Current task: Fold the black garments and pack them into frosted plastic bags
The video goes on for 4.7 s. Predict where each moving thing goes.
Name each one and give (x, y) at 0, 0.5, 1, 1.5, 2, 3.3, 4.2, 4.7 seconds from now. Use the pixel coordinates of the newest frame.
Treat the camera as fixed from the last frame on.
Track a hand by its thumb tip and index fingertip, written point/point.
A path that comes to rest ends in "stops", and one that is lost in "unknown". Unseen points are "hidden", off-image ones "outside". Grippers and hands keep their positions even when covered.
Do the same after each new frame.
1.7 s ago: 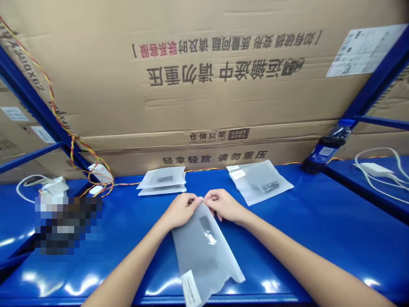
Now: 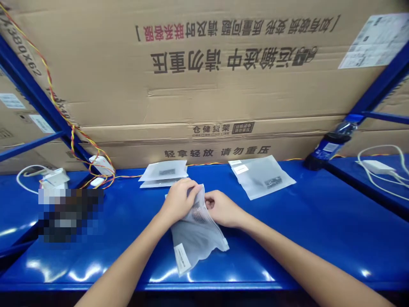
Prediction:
frosted plastic bag: (197, 232) (163, 240) (132, 220) stops
black garment: hidden (216, 222) (216, 222) (245, 231) (225, 238) (237, 252) (224, 254) (226, 248)
left hand: (200, 185)/(198, 197) (167, 194)/(165, 202) (193, 220)/(198, 212) (214, 237)/(228, 226) (180, 246)/(198, 225) (213, 242)/(215, 235) (205, 201)/(201, 202) (200, 206)/(203, 206)
right hand: (194, 212)/(206, 211) (229, 219)/(232, 205) (212, 231)/(208, 227) (273, 222)/(277, 221) (267, 229)/(263, 223) (275, 240)/(265, 225) (245, 199)/(243, 195) (265, 203)/(261, 201)

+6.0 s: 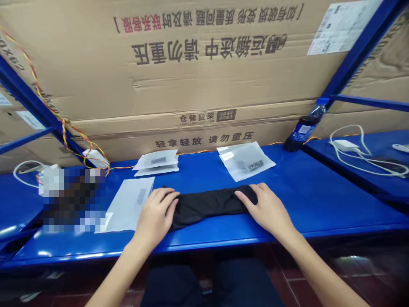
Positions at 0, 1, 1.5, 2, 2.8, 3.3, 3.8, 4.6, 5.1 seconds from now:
frosted plastic bag: (128, 205) (128, 205) (128, 205) (128, 205) (159, 202) (200, 197) (184, 198) (200, 209) (193, 212)
black garment: (208, 205) (211, 207) (222, 205) (199, 207) (248, 207) (202, 227) (206, 221) (212, 210) hidden
left hand: (176, 200)/(181, 195) (195, 240)/(202, 229) (196, 241)/(200, 229) (167, 226)/(173, 220) (154, 220)/(172, 207) (193, 218)/(212, 199) (181, 216)/(211, 197) (181, 237)/(189, 237) (163, 234)/(172, 235)
right hand: (238, 192)/(245, 195) (226, 203)/(226, 197) (243, 190)/(251, 190) (199, 225)/(195, 209) (249, 208)/(248, 191) (205, 224)/(190, 213) (183, 205)/(182, 198) (198, 243)/(188, 237) (234, 206)/(224, 203)

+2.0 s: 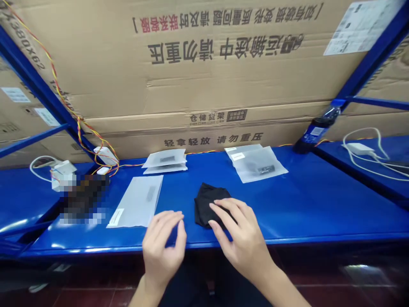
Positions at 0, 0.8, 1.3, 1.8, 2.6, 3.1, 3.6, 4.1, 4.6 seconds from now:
frosted plastic bag: (137, 201) (171, 198) (212, 194) (196, 194) (213, 206) (206, 209) (202, 156) stops
black garment: (211, 205) (261, 206) (215, 224) (219, 218) (226, 208) hidden hidden hidden hidden
left hand: (179, 222)/(186, 217) (166, 216)/(182, 204) (205, 216)/(225, 197) (193, 213)/(224, 194) (195, 234)/(203, 233) (176, 230)/(186, 231) (185, 212)/(185, 199) (187, 214)/(191, 207) (189, 212)/(192, 208)
right hand: (211, 222)/(207, 207) (263, 207)/(260, 190) (218, 221)/(203, 210) (194, 203)/(193, 195) (214, 240)/(203, 233) (246, 205)/(237, 201) (218, 160)/(202, 154) (246, 146)/(252, 150) (263, 155)/(263, 152)

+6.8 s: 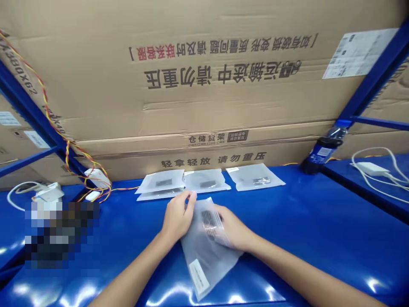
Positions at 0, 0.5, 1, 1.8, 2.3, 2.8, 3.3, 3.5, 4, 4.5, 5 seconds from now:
frosted plastic bag: (210, 247) (178, 229) (187, 240) (151, 232) stops
black garment: hidden (236, 223) (241, 237) (259, 229) (244, 230) (243, 236) (244, 238) (242, 237) (251, 270) (243, 262) (241, 266)
left hand: (194, 194)/(195, 205) (171, 188)/(167, 194) (197, 201)/(194, 207) (219, 216)/(218, 216) (207, 227)/(206, 217) (199, 220)/(197, 223) (194, 234)/(193, 233) (191, 241)/(194, 240) (199, 291)/(207, 295) (219, 213)/(219, 213) (216, 204)/(211, 203)
right hand: (203, 231)/(201, 223) (237, 211)/(244, 210) (228, 254)/(229, 236) (271, 233)/(275, 220) (302, 221)/(304, 219) (278, 212)/(277, 215) (295, 223)/(292, 224) (295, 228)/(289, 224) (329, 286)/(322, 283) (275, 206)/(270, 207) (255, 200)/(260, 201)

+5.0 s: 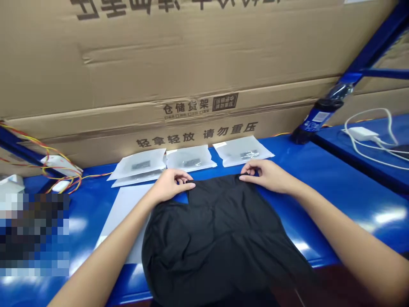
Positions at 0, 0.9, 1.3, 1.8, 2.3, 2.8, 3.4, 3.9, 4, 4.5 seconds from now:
frosted plastic bag: (125, 220) (125, 220) (125, 220) (125, 220) (125, 220) (125, 220) (125, 220) (125, 220) (117, 227) (144, 239)
black garment: (220, 243) (220, 225) (219, 244) (215, 227) (221, 224) (213, 226) (234, 224) (201, 242) (203, 239) (263, 257)
left hand: (196, 185)/(192, 184) (194, 231)/(200, 222) outside/(192, 303) (169, 217)/(169, 214) (207, 271)/(214, 251) (203, 287)/(209, 267) (186, 277)/(192, 258) (145, 233)/(142, 224) (141, 223)/(136, 217) (128, 274)/(161, 246)
right hand: (237, 177)/(243, 177) (270, 217)/(260, 209) (308, 283)/(286, 266) (267, 207)/(263, 200) (265, 194)/(271, 192) (224, 221)/(226, 212) (257, 205)/(263, 202) (192, 262)/(192, 225) (190, 274)/(191, 224) (263, 263)/(251, 226)

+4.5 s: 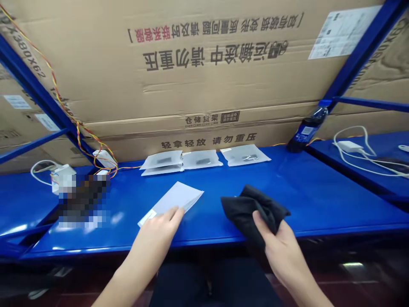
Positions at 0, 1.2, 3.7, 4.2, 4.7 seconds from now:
frosted plastic bag: (173, 203) (211, 214) (200, 155) stops
frosted plastic bag: (245, 155) (245, 155) (258, 141) (192, 213) (177, 195)
left hand: (163, 222)/(183, 210) (190, 244)/(197, 233) (184, 219)/(187, 219) (192, 174)/(190, 179) (179, 163)/(176, 172)
right hand: (254, 217)/(247, 197) (215, 228)/(200, 213) (279, 128)/(268, 134) (190, 173)/(198, 182) (188, 196)/(200, 204)

